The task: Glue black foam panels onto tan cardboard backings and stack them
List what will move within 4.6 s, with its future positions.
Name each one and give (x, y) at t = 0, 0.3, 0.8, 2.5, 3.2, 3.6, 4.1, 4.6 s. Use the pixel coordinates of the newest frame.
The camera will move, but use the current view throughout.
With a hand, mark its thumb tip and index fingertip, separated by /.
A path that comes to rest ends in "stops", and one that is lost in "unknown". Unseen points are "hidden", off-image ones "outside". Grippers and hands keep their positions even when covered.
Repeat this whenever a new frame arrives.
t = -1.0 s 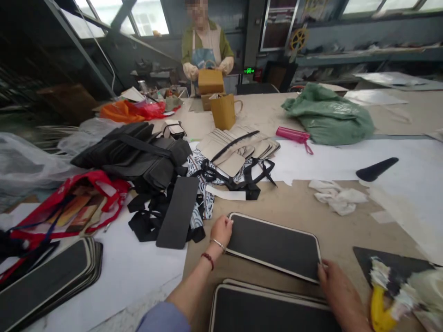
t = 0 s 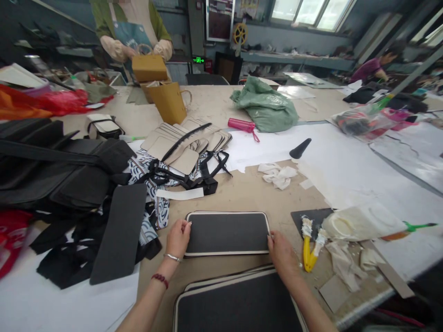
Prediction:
left hand: (190, 223)/(188, 228) (189, 223)/(188, 228) (188, 223)/(187, 229) (210, 226)/(205, 210) (212, 225)/(204, 209) (187, 229)/(187, 219) (187, 237)/(186, 227) (233, 264)/(243, 253)

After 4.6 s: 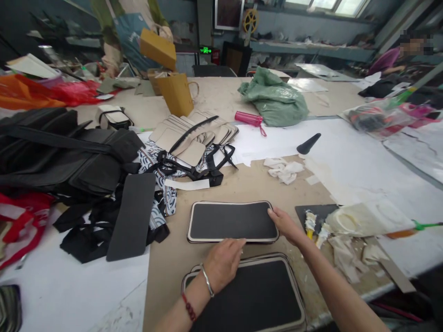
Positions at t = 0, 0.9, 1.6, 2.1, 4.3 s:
black foam panel on tan backing: (233, 221) (230, 220) (227, 222) (233, 220) (249, 240)
left hand: (237, 250)/(246, 241) (265, 253)/(266, 237) (260, 208)/(272, 202) (265, 204)/(265, 209) (158, 224)/(191, 219)
right hand: (268, 209)/(263, 212) (263, 205)/(262, 213) (266, 204)/(260, 207) (275, 208)/(265, 221) (298, 239)/(288, 236)

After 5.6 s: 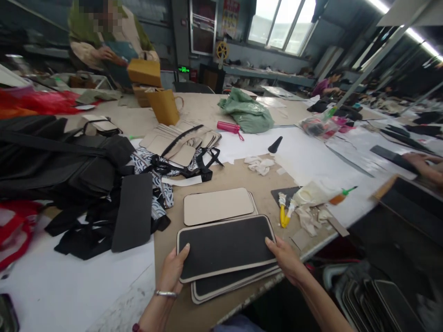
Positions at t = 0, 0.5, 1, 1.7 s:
black foam panel on tan backing: (226, 246) (227, 252) (237, 249) (240, 249)
left hand: (190, 247)/(192, 242) (188, 252)/(189, 246) (197, 254)/(197, 248) (198, 257)/(194, 254)
right hand: (264, 237)/(259, 236) (267, 246)/(268, 251) (275, 241)/(274, 245) (271, 242)/(277, 248)

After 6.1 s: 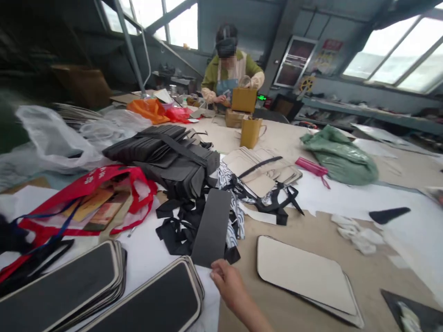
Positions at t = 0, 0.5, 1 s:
stack of tan cardboard backings: (306, 276) (306, 276) (290, 272)
right hand: (214, 275)/(210, 272) (292, 300)/(286, 296) (348, 294)/(349, 289)

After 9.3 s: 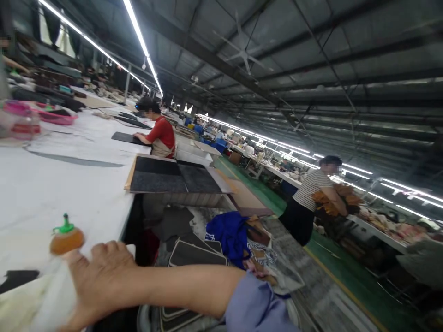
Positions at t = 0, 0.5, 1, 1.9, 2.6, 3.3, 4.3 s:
white plastic glue jug: (52, 295) (61, 280) (100, 270) (155, 254) (137, 255) (106, 261) (53, 272)
small white cloth scrap: hidden hidden hidden (57, 288) outside outside outside
right hand: (62, 322)/(83, 256) (84, 287)/(83, 240) (116, 273)/(111, 236) (167, 259)/(162, 228) (149, 258)/(144, 227) (120, 264)/(119, 229) (54, 277)/(67, 235)

